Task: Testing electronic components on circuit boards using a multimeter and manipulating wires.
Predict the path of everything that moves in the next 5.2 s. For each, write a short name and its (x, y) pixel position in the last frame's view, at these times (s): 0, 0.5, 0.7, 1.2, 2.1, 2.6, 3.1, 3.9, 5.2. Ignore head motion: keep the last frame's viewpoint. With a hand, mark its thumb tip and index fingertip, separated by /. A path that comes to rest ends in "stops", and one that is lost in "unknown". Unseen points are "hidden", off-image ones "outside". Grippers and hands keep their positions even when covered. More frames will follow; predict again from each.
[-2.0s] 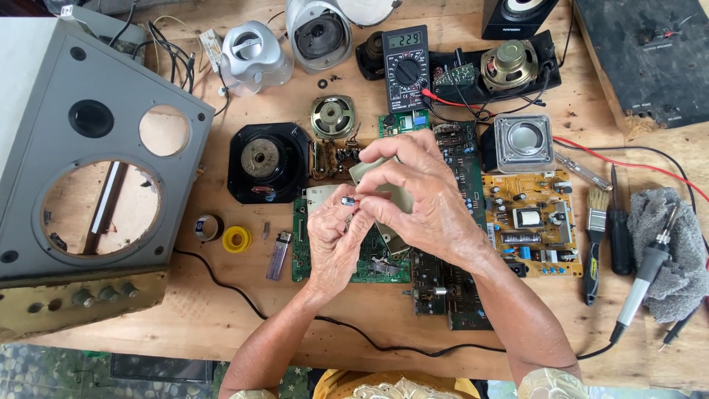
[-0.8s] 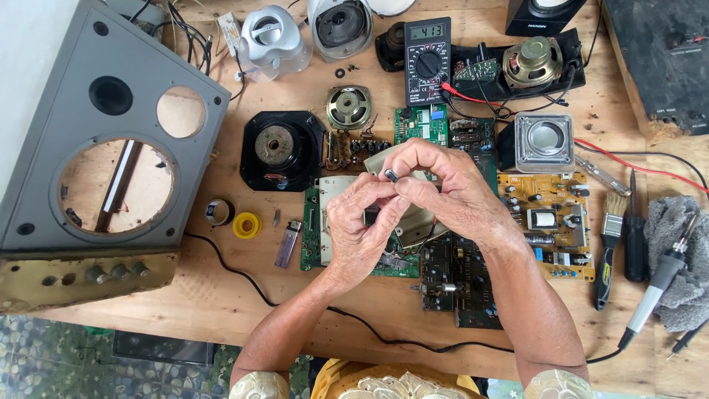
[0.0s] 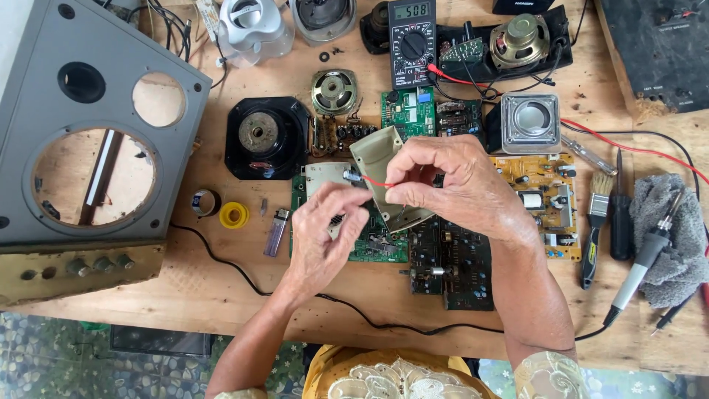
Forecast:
red wire with capacitor: (379, 183) (390, 168) (401, 156) (410, 159) (519, 226) (540, 228) (544, 239) (508, 256) (474, 254)
small round metal speaker driver: (380, 245) (379, 245) (379, 241) (378, 241) (399, 248) (399, 249) (400, 255) (386, 285) (334, 219)
left hand: (364, 208)/(373, 196) (379, 259)/(374, 227) (377, 256)/(375, 228) (375, 251)/(375, 235) (396, 254)/(391, 238) (391, 250)/(391, 240) (393, 258)/(388, 248) (378, 288)/(377, 279) (324, 236)/(333, 203)
right hand: (380, 193)/(391, 187) (384, 189)/(388, 186) (394, 172)/(403, 172) (396, 177)/(408, 180) (497, 244)/(503, 242) (513, 243)/(518, 235) (504, 253)/(511, 245) (480, 268)/(485, 268) (448, 265)/(455, 257)

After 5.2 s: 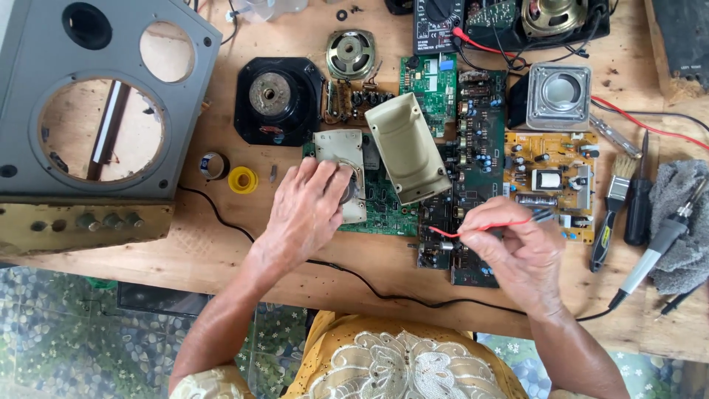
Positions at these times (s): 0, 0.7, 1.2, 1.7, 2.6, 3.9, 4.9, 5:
red wire with capacitor: (493, 226) (442, 245) (438, 248) (438, 244) (366, 160) outside outside outside
beige plastic speaker shell: (407, 147) (407, 147) (407, 147) (407, 147) (407, 147) (420, 149) (394, 50) (391, 2)
small round metal speaker driver: (347, 186) (353, 179) (352, 179) (343, 181) (340, 186) (557, 154) (562, 213) (556, 214)
left hand: (336, 204)/(347, 170) (333, 181)/(348, 170) (334, 181)/(347, 170) (340, 208)/(345, 169) (350, 219)/(337, 169) (410, 149)/(404, 102) outside outside
right hand: (464, 237)/(472, 228) (421, 247)/(428, 245) (416, 252)/(422, 249) (413, 245)/(417, 247) (349, 180)/(357, 181) outside outside outside

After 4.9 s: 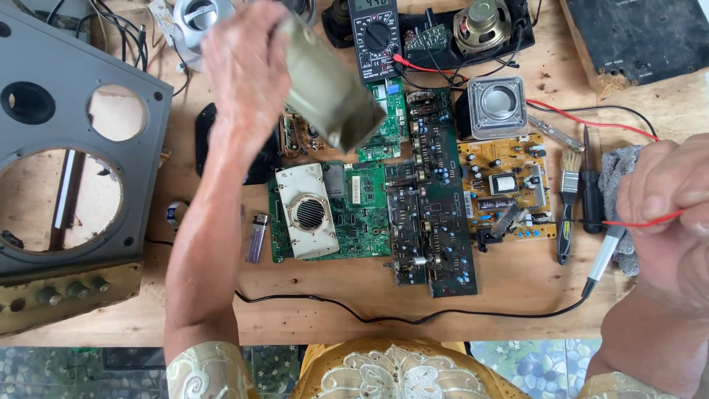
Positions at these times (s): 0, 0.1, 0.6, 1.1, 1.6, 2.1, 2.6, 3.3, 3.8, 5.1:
red wire with capacitor: (659, 219) (657, 218) (649, 172) (600, 130) (575, 113) (560, 105) (548, 101) (549, 99) (548, 99) (539, 96)
beige plastic speaker shell: (329, 86) (320, 44) (297, 42) (298, 50) (300, 43) (299, 43) (298, 39) (307, 57) (321, 55) (324, 32)
small round metal speaker driver: (505, 219) (501, 221) (484, 202) (445, 194) (441, 188) (432, 185) (433, 180) (440, 178) (443, 177) (447, 170)
left hand: (274, 26)/(282, 22) (243, 4)/outside (238, 60)/(239, 46) (247, 65)/(252, 55) (247, 60)/(252, 54) (248, 56)/(255, 51) (246, 58)/(254, 55) (253, 49)/(265, 37) (266, 31)/(281, 15) (272, 7)/outside
right hand: (685, 210)/(679, 204) (677, 207)/(674, 203) (636, 181)/(625, 169) (568, 155)/(558, 145) (535, 143)/(542, 127) (521, 136)/(529, 121) (512, 135)/(508, 127) (512, 131)/(506, 125) (510, 130)/(508, 124) (503, 130)/(499, 124)

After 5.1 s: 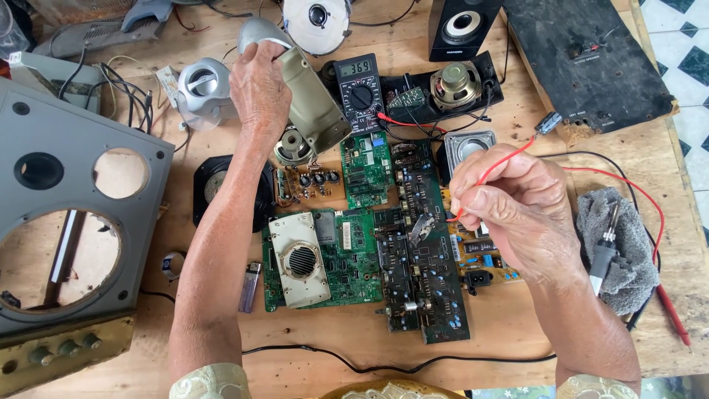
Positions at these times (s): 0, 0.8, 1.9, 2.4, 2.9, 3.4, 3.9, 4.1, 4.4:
beige plastic speaker shell: (311, 100) (309, 92) (304, 95) (310, 102) (323, 107) (320, 108) (317, 108) (321, 108) (324, 109)
left hand: (266, 75)/(276, 56) (263, 65)/(280, 44) (243, 88)/(264, 42) (253, 86)/(286, 46) (282, 85)/(312, 53) (278, 86)/(307, 73) (277, 84)/(304, 73) (273, 86)/(302, 73) (282, 90)/(314, 73)

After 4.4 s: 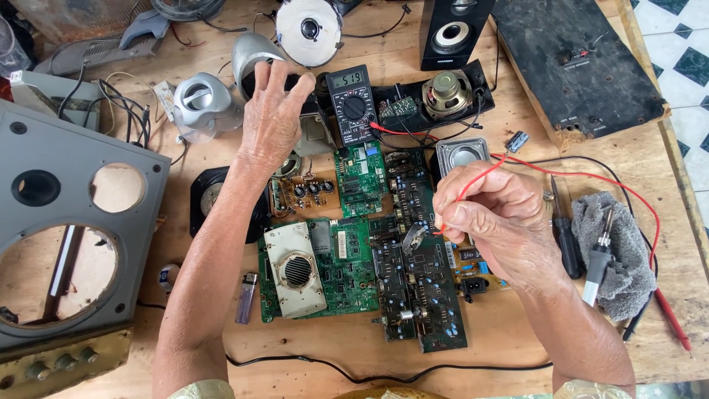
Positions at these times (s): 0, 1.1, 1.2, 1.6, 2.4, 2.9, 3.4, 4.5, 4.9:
red wire with capacitor: (469, 183) (452, 179) (443, 161) (407, 141) (388, 143) (397, 152) (409, 167) (420, 190) (405, 192)
small round metal speaker driver: (413, 239) (410, 244) (406, 240) (385, 213) hidden hidden hidden hidden hidden
left hand: (275, 104)/(305, 87) (303, 137)/(316, 70) (307, 137)/(315, 83) (353, 221)/(361, 181) (369, 213)/(375, 206) (369, 213)/(372, 208) (372, 213)/(371, 209) (360, 213)/(365, 209) (349, 199)/(353, 196)
right hand: (448, 211)/(447, 207) (432, 202)/(445, 205) (425, 187)/(442, 190) (392, 164)/(405, 172) (371, 167)/(384, 173) (381, 167)/(388, 169) (391, 174)/(395, 172) (405, 192)/(413, 188) (393, 194)/(400, 193)

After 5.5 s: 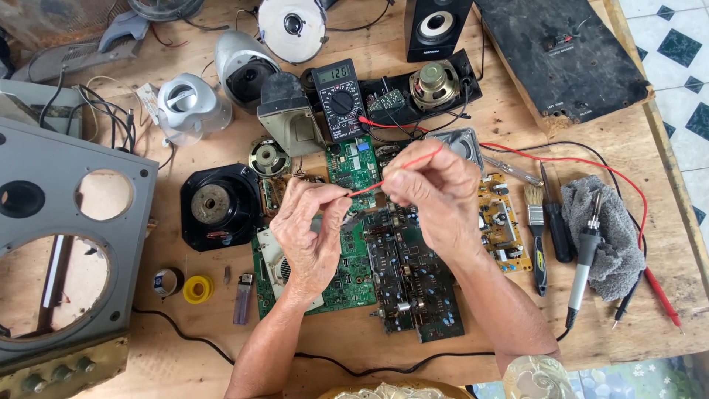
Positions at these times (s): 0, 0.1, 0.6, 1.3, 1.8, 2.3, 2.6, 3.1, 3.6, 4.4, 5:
red wire with capacitor: (393, 174) (391, 167) (377, 173) (349, 194) (341, 203) (351, 209) (353, 205) (347, 205) (363, 188) (349, 175) (315, 155)
small round metal speaker driver: (352, 219) (348, 221) hidden hidden hidden hidden hidden hidden (338, 232) (335, 233) (364, 210)
left hand: (345, 193)/(351, 195) (339, 196)/(346, 196) (321, 196)/(329, 194) (322, 197)/(330, 197) (332, 200)/(340, 205) (350, 213)/(351, 215) (344, 210)/(348, 214) (336, 203)/(338, 212) (323, 202)/(326, 209) (294, 204)/(300, 201) (303, 204)/(306, 187)
right hand: (384, 171)/(388, 174) (391, 157)/(392, 164) (382, 161)/(384, 168) (360, 199)/(354, 196) (349, 195)/(346, 197) (359, 193)/(353, 199) (365, 190)/(359, 197) (354, 194)/(352, 200) (353, 220)/(352, 217) (337, 231)/(336, 229) (367, 206)/(365, 203)

